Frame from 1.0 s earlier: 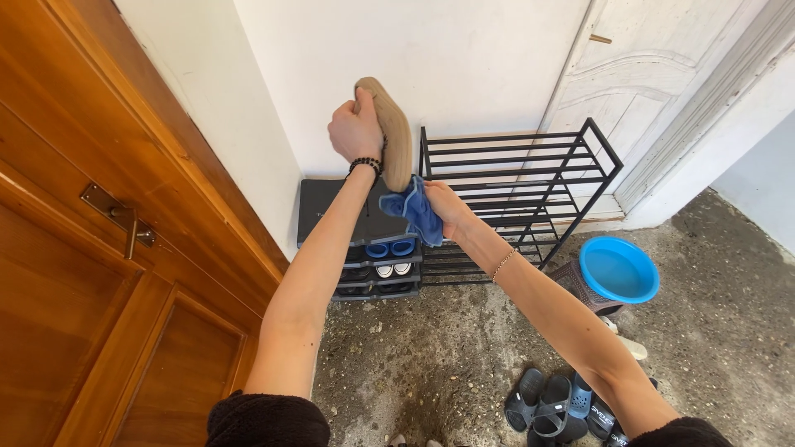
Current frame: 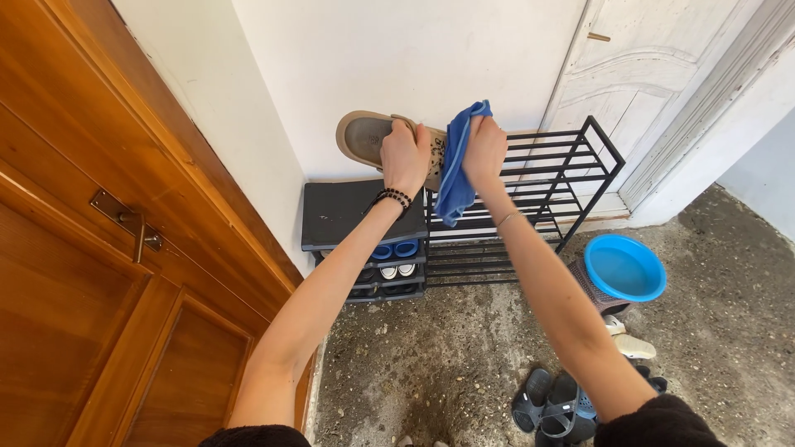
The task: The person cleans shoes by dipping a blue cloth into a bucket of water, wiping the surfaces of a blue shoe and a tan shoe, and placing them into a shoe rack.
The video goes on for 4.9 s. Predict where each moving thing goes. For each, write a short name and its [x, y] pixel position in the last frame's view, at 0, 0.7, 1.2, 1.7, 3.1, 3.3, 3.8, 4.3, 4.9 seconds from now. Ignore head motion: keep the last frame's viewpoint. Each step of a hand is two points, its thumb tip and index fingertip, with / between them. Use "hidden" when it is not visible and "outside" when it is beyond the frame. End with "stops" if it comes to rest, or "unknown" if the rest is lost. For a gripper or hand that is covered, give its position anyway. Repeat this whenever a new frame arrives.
tan clog shoe: [393, 147] [405, 140] [404, 131] [418, 147] [444, 133] [442, 141] [412, 170] [398, 201] [364, 255]
blue cloth: [458, 164] [458, 165] [460, 152] [469, 184] [481, 141] [481, 138] [486, 205] [450, 253] [405, 298]
left hand: [417, 123]/[414, 138] [434, 125]/[428, 141] [432, 119]/[425, 132] [409, 125]/[407, 143] [412, 139]/[419, 150] [417, 144]/[418, 153] [390, 146]/[392, 164] [400, 175]/[392, 186] [363, 281]/[358, 287]
right hand: [476, 114]/[473, 137] [471, 125]/[472, 127] [448, 148]/[468, 135] [473, 126]/[469, 142] [492, 128]/[478, 130] [500, 115]/[481, 123] [474, 154]/[469, 166] [422, 228]/[430, 230] [374, 277]/[388, 282]

